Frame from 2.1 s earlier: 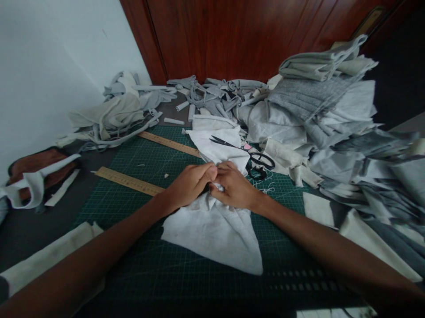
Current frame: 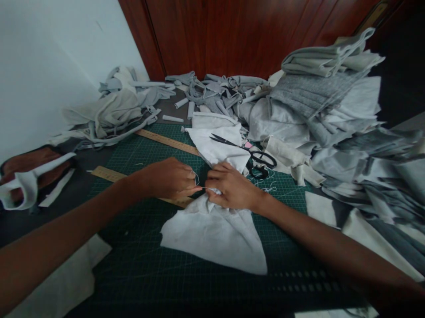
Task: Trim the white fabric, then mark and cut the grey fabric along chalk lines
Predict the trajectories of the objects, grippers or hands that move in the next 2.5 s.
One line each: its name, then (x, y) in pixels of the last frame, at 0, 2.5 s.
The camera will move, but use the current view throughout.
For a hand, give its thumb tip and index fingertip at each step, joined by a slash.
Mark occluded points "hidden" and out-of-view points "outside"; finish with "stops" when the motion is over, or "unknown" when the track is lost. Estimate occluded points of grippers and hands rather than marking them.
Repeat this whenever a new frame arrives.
white fabric piece: (214, 208) (227, 194)
loose white thread: (200, 184) (156, 178)
left hand: (200, 190)/(184, 193) (200, 212)/(197, 194)
right hand: (204, 193)/(209, 195) (250, 266)/(251, 237)

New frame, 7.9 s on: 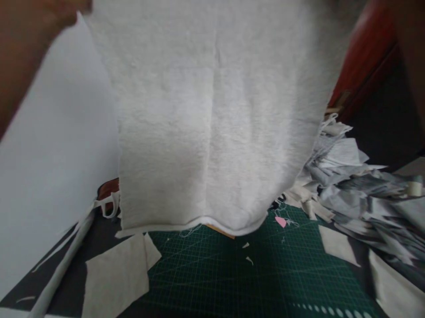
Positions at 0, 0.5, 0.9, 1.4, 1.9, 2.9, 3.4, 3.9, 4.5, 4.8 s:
black tailor scissors: hidden (267, 187) (267, 187) (267, 187) (267, 187) (273, 191) (302, 180) (281, 178) (256, 174) (254, 182)

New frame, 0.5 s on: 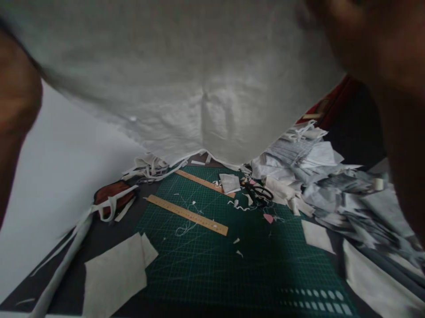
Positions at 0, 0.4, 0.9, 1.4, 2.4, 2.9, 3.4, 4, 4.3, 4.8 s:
black tailor scissors: (251, 188) (251, 188) (251, 188) (251, 188) (263, 191) (289, 179) (270, 178) (247, 175) (246, 182) (248, 181)

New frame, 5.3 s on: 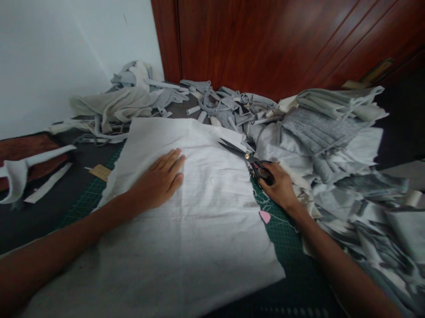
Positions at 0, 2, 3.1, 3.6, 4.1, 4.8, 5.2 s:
black tailor scissors: (248, 156) (243, 202) hidden hidden (243, 205) (251, 200) (253, 192)
left hand: (181, 176)/(185, 159) (188, 186)/(204, 175) (191, 185)/(201, 171) (191, 185)/(201, 171) (191, 183)/(202, 170) (203, 197)/(201, 198) (200, 186)/(200, 191)
right hand: (259, 178)/(257, 166) (275, 223)/(263, 206) unknown

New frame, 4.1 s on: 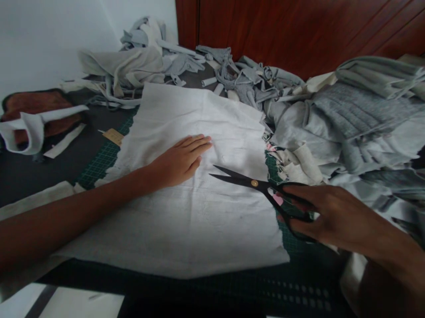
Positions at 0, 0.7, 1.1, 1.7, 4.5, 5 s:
white fabric piece: (193, 181) (197, 174) (199, 172) (200, 184) hidden (204, 185)
black tailor scissors: (255, 184) (263, 183) (267, 174) (253, 181) (246, 190) (247, 188)
left hand: (201, 157)/(213, 146) (214, 172)/(210, 173) (212, 160)/(211, 165) (221, 171)/(220, 180) unknown
right hand: (291, 211)/(279, 197) (292, 198)/(279, 186) (275, 194)/(271, 186) (261, 203)/(260, 194) (260, 203)/(261, 201) (259, 200)/(261, 201)

